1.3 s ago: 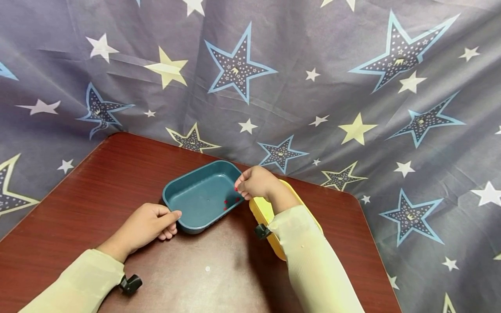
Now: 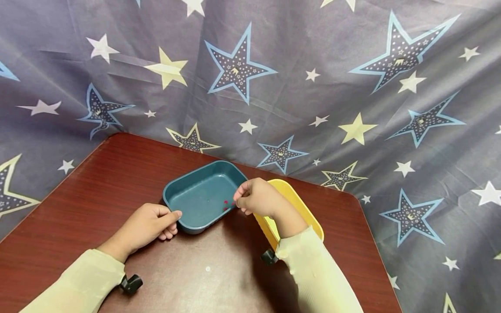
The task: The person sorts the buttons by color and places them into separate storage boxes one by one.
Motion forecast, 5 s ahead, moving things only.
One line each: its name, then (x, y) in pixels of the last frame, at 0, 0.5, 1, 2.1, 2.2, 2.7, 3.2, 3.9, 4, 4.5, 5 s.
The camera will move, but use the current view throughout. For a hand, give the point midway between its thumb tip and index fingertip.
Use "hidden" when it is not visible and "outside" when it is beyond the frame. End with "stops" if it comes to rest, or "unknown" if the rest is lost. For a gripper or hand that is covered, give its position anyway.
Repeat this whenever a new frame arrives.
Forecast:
small pale yellow button: (208, 269) (208, 269) (208, 269) (207, 268) (207, 268) hidden hidden hidden hidden hidden (227, 236)
right hand: (231, 202) (222, 226) (206, 262) (206, 267) (206, 267) (207, 270) (206, 269) (208, 259) (209, 257) (219, 242) (224, 234)

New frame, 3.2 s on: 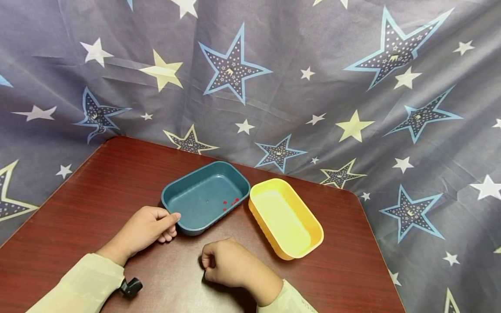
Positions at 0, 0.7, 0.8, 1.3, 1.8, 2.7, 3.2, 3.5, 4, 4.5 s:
small pale yellow button: hidden hidden hidden hidden (225, 237) (239, 224) (250, 216) (257, 212) (268, 214) (272, 215)
right hand: (204, 270) (206, 261) (207, 258) (217, 243) (222, 235) (236, 222) (247, 215) (254, 212) (263, 208) (267, 208)

